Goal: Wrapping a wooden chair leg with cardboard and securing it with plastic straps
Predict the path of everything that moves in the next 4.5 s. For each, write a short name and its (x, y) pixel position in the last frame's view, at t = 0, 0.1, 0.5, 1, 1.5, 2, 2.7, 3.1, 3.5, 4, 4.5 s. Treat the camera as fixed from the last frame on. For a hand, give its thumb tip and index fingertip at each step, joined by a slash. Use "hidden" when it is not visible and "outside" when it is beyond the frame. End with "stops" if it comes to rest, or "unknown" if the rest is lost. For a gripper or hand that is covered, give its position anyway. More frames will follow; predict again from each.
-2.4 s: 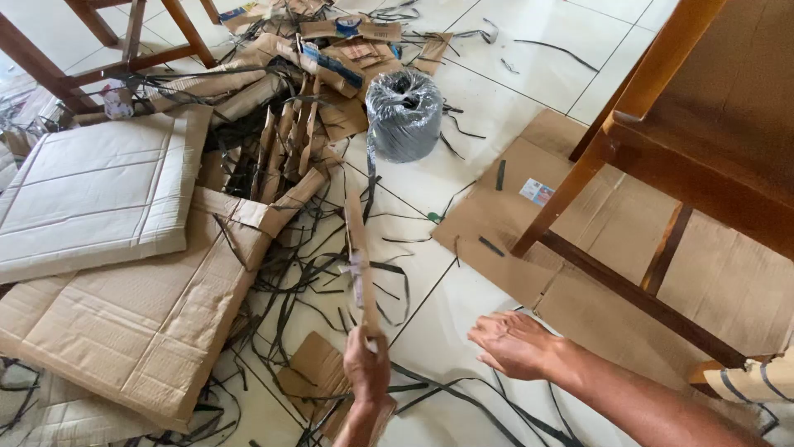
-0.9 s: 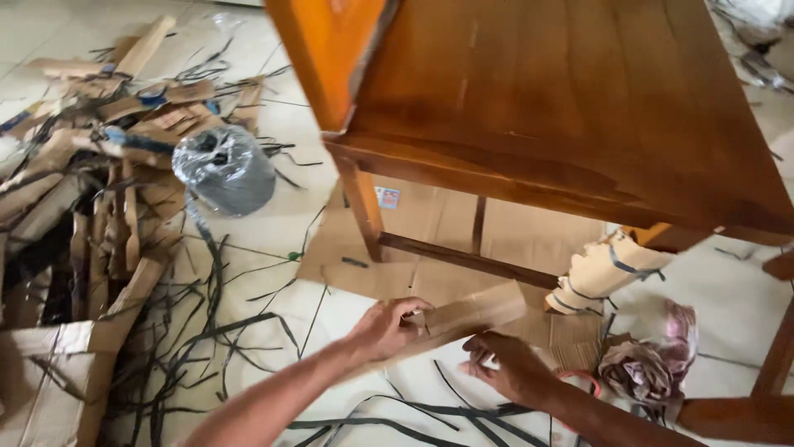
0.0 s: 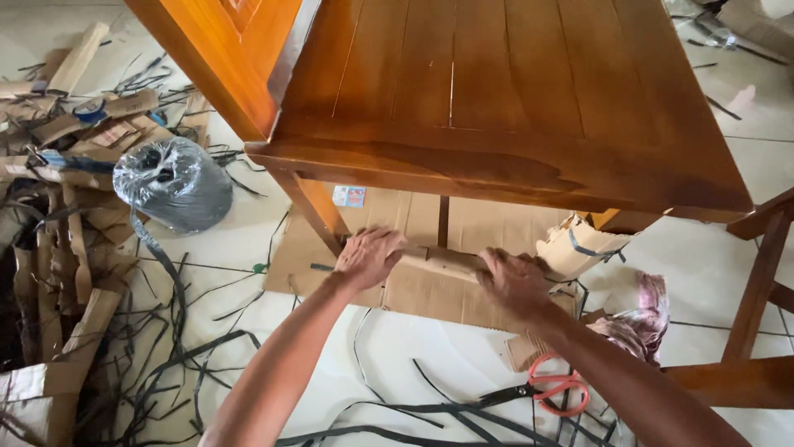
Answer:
left hand: (401, 250)/(398, 246) (400, 246)/(400, 242) (394, 240)/(396, 233) (411, 276)/(410, 246) (411, 261)/(411, 250) (419, 277)/(418, 246) (423, 266)/(418, 250) (422, 265)/(416, 255) (419, 262)/(413, 254) stops
right hand: (474, 275)/(481, 262) (476, 273)/(483, 261) (471, 258)/(466, 242) (474, 260)/(468, 244) (475, 275)/(474, 249) (458, 277)/(459, 252) (455, 272)/(456, 248) (444, 263)/(444, 245) (446, 268)/(450, 251) (445, 270)/(454, 252) (450, 274)/(462, 256)

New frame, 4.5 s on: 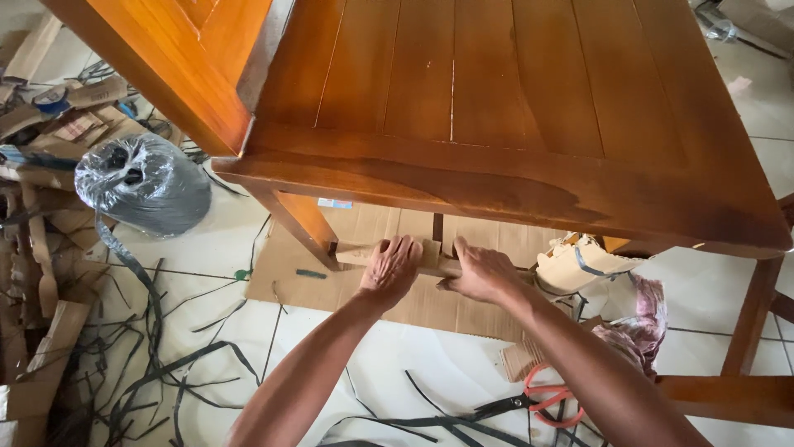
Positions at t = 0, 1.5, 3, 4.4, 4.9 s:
left hand: (411, 268)/(412, 256) (419, 277)/(414, 251) (434, 272)/(442, 250) (429, 275)/(446, 259) (429, 276)/(444, 259)
right hand: (447, 283)/(460, 263) (452, 286)/(450, 253) (442, 273)/(454, 264) (458, 325)/(467, 311) (467, 323)/(471, 327)

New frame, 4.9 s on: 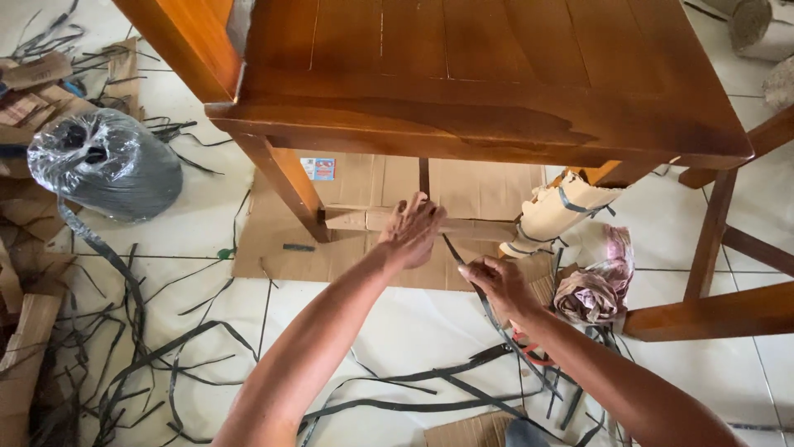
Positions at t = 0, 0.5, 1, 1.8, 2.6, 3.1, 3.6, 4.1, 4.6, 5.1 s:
black plastic strap: (484, 298) (476, 310) (480, 286) (482, 278) (496, 242) (499, 247) (501, 241) (501, 236) (492, 261) (493, 254)
left hand: (423, 236)/(436, 218) (444, 230)/(443, 225) (448, 244)/(454, 218) (494, 220)/(491, 225) (499, 226)/(500, 231) (504, 236)/(503, 238) (506, 242)/(505, 242) (494, 240)/(503, 235) (497, 239)/(502, 237) (498, 235)/(498, 232)
right hand: (464, 271)/(467, 276) (464, 287)/(466, 291) (480, 249)/(475, 245) (479, 244)/(479, 247) (494, 251)/(486, 255) (477, 238)/(490, 251) (491, 240)/(492, 243) (496, 241)/(494, 257) (502, 256)/(481, 249) (489, 270)/(495, 277)

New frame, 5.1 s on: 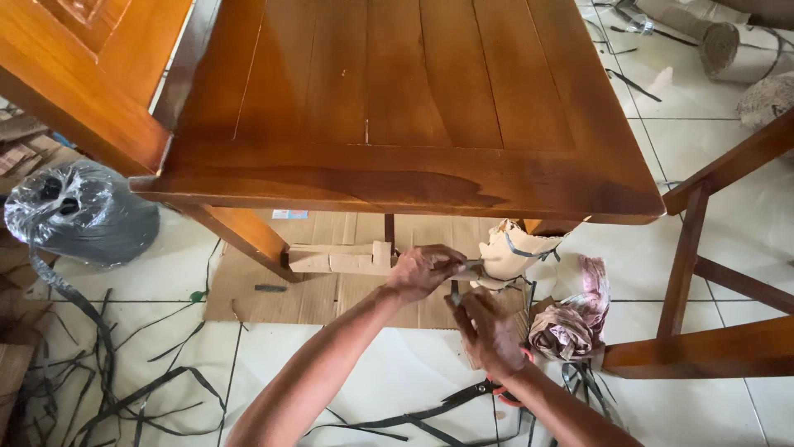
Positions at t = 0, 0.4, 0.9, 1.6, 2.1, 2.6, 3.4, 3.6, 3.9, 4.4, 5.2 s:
black plastic strap: (457, 288) (467, 279) (457, 279) (476, 278) (474, 272) (467, 279) (459, 297) (470, 302) (463, 278) (463, 278) (468, 269)
left hand: (462, 268)/(463, 264) (463, 280)/(468, 278) (450, 286)/(462, 278) (466, 292)/(464, 273) (465, 282)/(463, 276) (460, 281)/(459, 277) (459, 284)/(463, 280) (462, 281)/(460, 277) (463, 283)/(463, 276) (458, 277)/(460, 271) (454, 274)/(458, 267)
right hand: (451, 306)/(457, 314) (453, 295)/(455, 294) (462, 293)/(460, 288) (469, 282)/(468, 278) (470, 281)/(477, 279) (484, 297)/(474, 306) (486, 304)/(476, 309) (468, 284)/(458, 284) (465, 285)/(457, 281) (469, 298)/(455, 272) (468, 278)/(463, 291)

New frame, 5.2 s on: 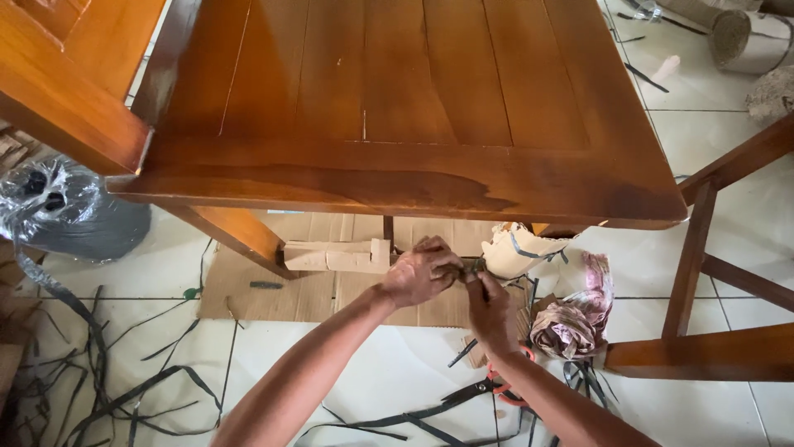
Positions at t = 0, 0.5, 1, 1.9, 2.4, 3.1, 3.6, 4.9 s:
black plastic strap: (469, 269) (463, 276) (463, 274) (461, 275) (456, 277) (460, 282) (458, 286) (464, 309)
left hand: (454, 275)/(458, 267) (458, 269)/(460, 264) (454, 279)/(458, 263) (452, 259)/(453, 258) (454, 254)/(452, 255) (448, 242)/(466, 255) (462, 250)/(463, 254) (454, 272)/(451, 274)
right hand: (468, 279)/(463, 292) (467, 278)/(457, 289) (465, 274)/(471, 289) (471, 291)/(464, 282) (458, 301)/(455, 303) (452, 302)/(456, 283) (459, 310)/(458, 303) (474, 301)/(461, 293)

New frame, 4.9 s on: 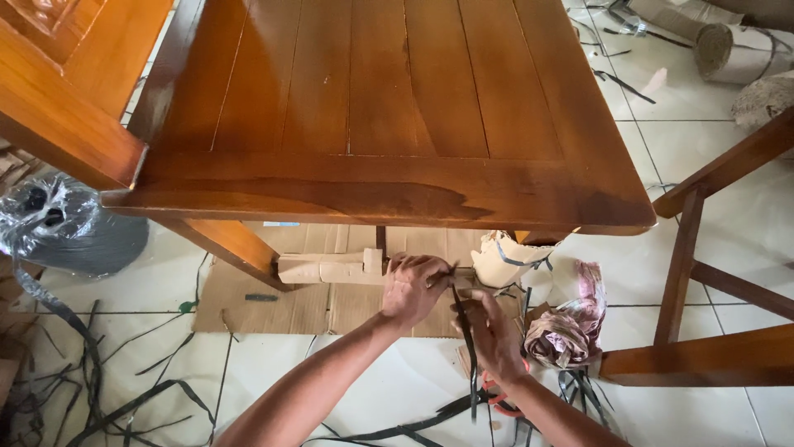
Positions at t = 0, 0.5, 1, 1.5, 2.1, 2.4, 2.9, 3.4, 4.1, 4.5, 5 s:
black plastic strap: (462, 313) (442, 299) (450, 275) (453, 271) (455, 275) (456, 275) (455, 274) (454, 275) (460, 282) (454, 272) (456, 268)
left hand: (451, 276)/(448, 278) (453, 282)/(456, 274) (447, 277)/(448, 274) (448, 276)/(448, 272) (445, 278)/(444, 275) (448, 284)/(449, 279) (442, 279)/(442, 280) (440, 261)/(440, 263) (447, 266)/(445, 260) (443, 265)/(447, 247) (472, 276)/(464, 268)
right hand: (471, 305)/(458, 298) (453, 295)/(451, 291) (457, 276)/(460, 275) (455, 287)/(458, 288) (454, 294)/(448, 287) (454, 289)/(449, 287) (449, 292)/(447, 291) (465, 301)/(463, 295) (458, 311)/(466, 325) (469, 388)/(470, 387) (502, 390)/(483, 365)

